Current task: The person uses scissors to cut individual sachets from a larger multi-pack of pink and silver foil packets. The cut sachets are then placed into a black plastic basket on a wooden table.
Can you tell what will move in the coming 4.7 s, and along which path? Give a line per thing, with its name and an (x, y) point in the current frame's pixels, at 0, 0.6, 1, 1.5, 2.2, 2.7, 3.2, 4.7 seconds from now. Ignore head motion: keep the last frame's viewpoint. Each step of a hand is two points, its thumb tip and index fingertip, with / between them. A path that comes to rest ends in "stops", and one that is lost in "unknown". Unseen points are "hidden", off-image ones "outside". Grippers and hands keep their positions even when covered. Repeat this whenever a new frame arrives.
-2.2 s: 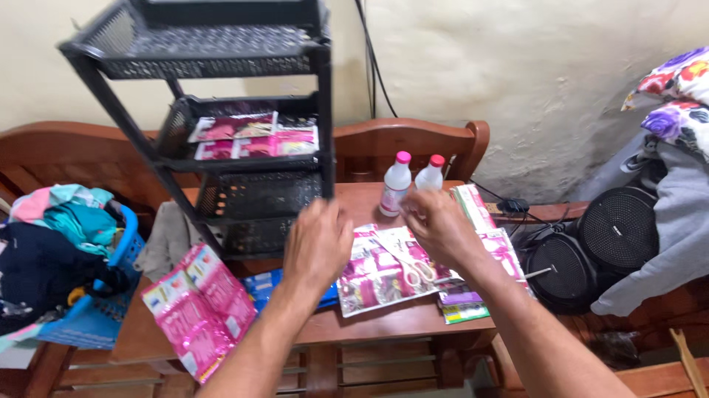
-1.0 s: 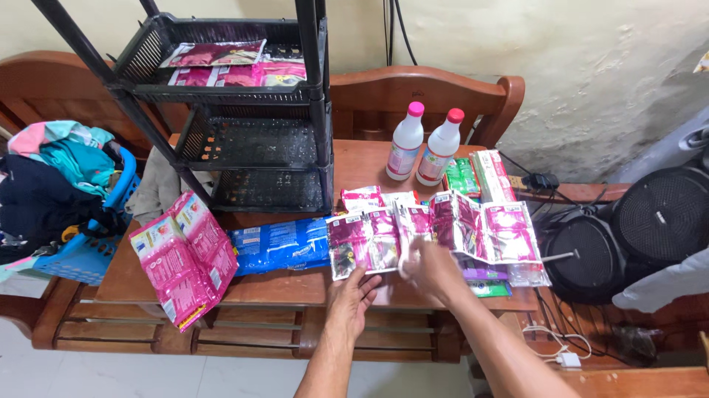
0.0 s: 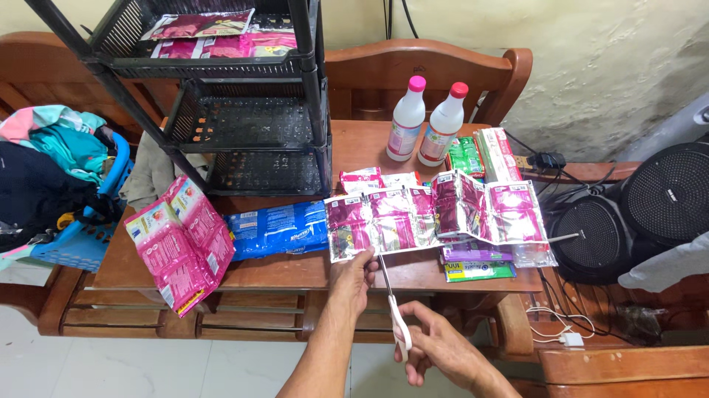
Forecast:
white-handled scissors: (395, 312) (406, 273) (422, 239) (423, 212) (383, 272) (377, 271) (373, 251) (370, 249)
strip of pink and silver foil sachets: (432, 217) (436, 212) (438, 210) (428, 201) stops
left hand: (372, 249)/(371, 252) (372, 240)/(371, 237) (375, 229)/(371, 218) (360, 220)/(362, 222) (363, 222)/(366, 226) (363, 222)/(365, 229) stops
right hand: (398, 329)/(393, 321) (407, 282)/(405, 264) (419, 242)/(426, 226) (417, 216)/(427, 204) (380, 287)/(377, 280) (373, 282)/(368, 280) (371, 255)/(364, 256) (367, 248)/(359, 249)

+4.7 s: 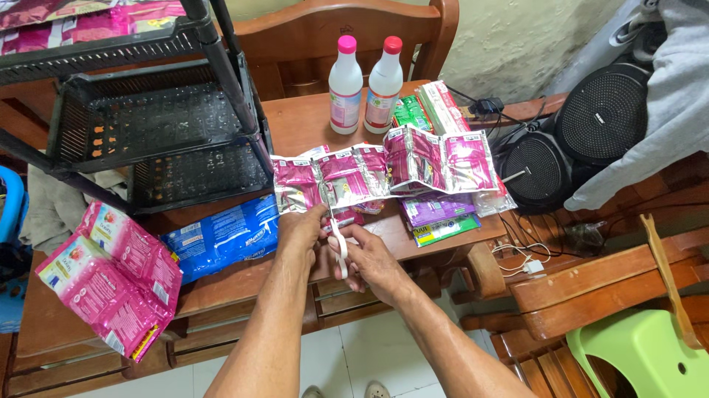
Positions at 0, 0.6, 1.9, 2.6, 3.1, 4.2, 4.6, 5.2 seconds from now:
white-handled scissors: (338, 238) (338, 240) (337, 238) (341, 239) (339, 230) (339, 230) (336, 220) (332, 213)
left hand: (324, 205)/(323, 218) (320, 199)/(313, 214) (323, 219)/(332, 231) (324, 206)/(323, 219) stops
right hand: (333, 239)/(326, 241) (333, 241)/(332, 247) (333, 243)/(331, 248) (337, 244)/(332, 247) (336, 228)/(335, 237) (330, 229)/(334, 235) (328, 219)/(335, 228) (324, 213)/(331, 222)

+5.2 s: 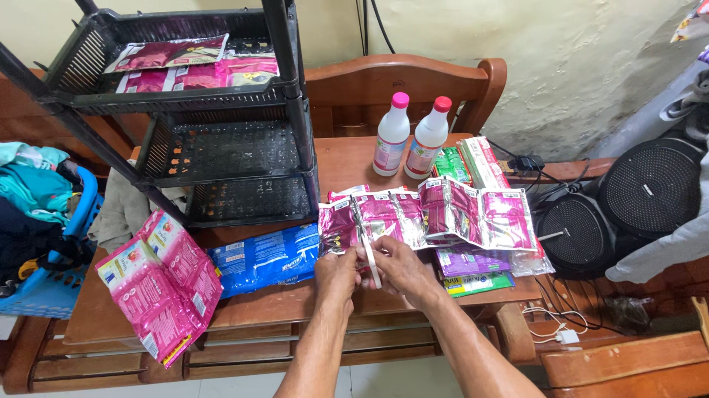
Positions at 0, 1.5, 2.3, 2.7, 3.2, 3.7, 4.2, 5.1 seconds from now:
white-handled scissors: (368, 250) (362, 241) (357, 229) (356, 229) (355, 228) (369, 231) (377, 220) hidden
strip of pink and silver foil sachets: (423, 219) (420, 218) (420, 216) (419, 216) (420, 217) (447, 217) stops
single pink and silver foil sachet: hidden hidden hidden hidden hidden (333, 243) (334, 245) (314, 239)
left hand: (355, 247)/(357, 259) (354, 253)/(354, 264) (355, 256)/(355, 267) (353, 256)/(353, 268) (354, 259)/(353, 271) (354, 264)/(355, 273) (333, 265)/(349, 274) (284, 248)/(302, 231)
right hand: (361, 250)/(365, 258) (353, 241)/(364, 250) (348, 229)/(363, 239) (347, 233)/(362, 242) (346, 228)/(360, 237) (364, 244)/(372, 241) (396, 239)/(405, 232) (352, 220)/(355, 215)

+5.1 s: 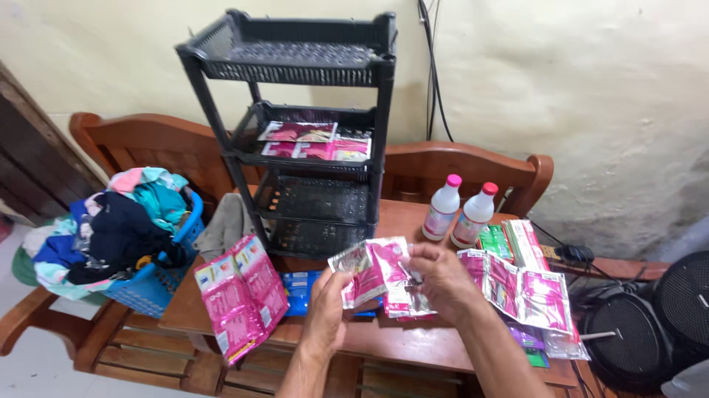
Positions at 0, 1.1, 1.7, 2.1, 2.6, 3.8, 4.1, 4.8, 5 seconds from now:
white-handled scissors: hidden hidden hidden hidden (398, 257) (443, 291) (464, 297) (447, 311) (436, 312)
strip of pink and silver foil sachets: (493, 287) (493, 287) (493, 287) (493, 287) (493, 287) (486, 282) (483, 280) (468, 277) (464, 276)
single pink and silver foil sachet: (371, 269) (328, 121) (335, 130) (331, 128) (330, 122) stops
left hand: (348, 270)/(363, 260) (302, 124)/(304, 115) (319, 141)/(321, 134) (315, 138)/(320, 132) (357, 186)/(359, 175) (415, 302)/(402, 304) (423, 293)/(421, 297) (400, 284)/(393, 279) (397, 287)/(389, 284)
right hand: (404, 259)/(407, 256) (364, 124)/(363, 118) (359, 144)/(357, 140) (352, 142)/(354, 144) (374, 194)/(373, 178) (446, 315)/(449, 293) (463, 303)/(458, 301) (446, 320)/(440, 312) (438, 325)/(431, 323)

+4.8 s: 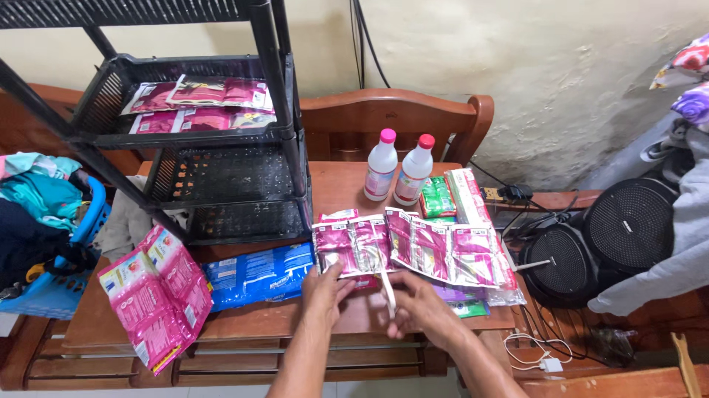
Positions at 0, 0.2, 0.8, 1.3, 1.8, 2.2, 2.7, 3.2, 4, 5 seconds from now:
white-handled scissors: (387, 287) (376, 290) (376, 305) (373, 319) (367, 302) (365, 298) (365, 299) (362, 292) (360, 286) (360, 283)
left hand: (341, 262)/(336, 257) (339, 265)/(333, 262) (353, 269)/(354, 273) (357, 271)/(355, 275) (356, 272)/(354, 271) (355, 270)/(354, 270) (355, 271)/(354, 270) (356, 273)/(355, 277) stops
right hand: (386, 297)/(382, 287) (379, 303)/(373, 301) (377, 313)/(374, 326) (373, 330)/(374, 345) (364, 306)/(358, 312) (361, 303)/(358, 311) (360, 304)/(358, 314) (359, 296)/(358, 305) (354, 288)/(363, 292) (352, 283)/(362, 289)

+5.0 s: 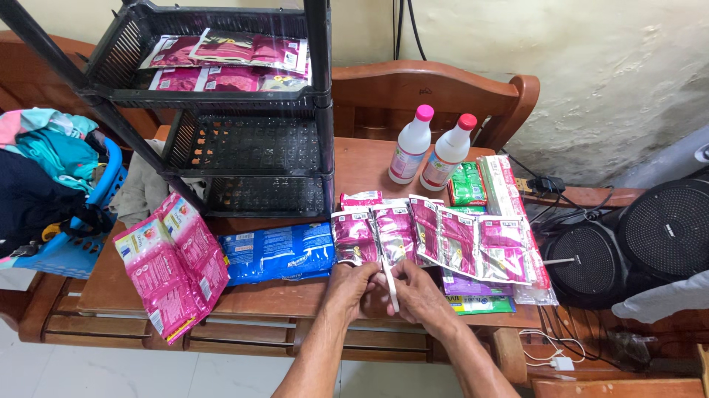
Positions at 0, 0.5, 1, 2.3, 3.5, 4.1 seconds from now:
white-handled scissors: (388, 276) (390, 263) (394, 265) (385, 258) (384, 251) (384, 251)
left hand: (377, 265)/(379, 270) (363, 245)/(364, 251) (367, 248)/(366, 240) (365, 250)/(365, 241) (368, 251)/(368, 244) (354, 224)/(354, 234)
right hand: (380, 275)/(388, 282) (390, 263)/(385, 271) (390, 261)/(386, 267) (383, 267)/(382, 271) (378, 254)/(378, 260) (378, 254)/(380, 263)

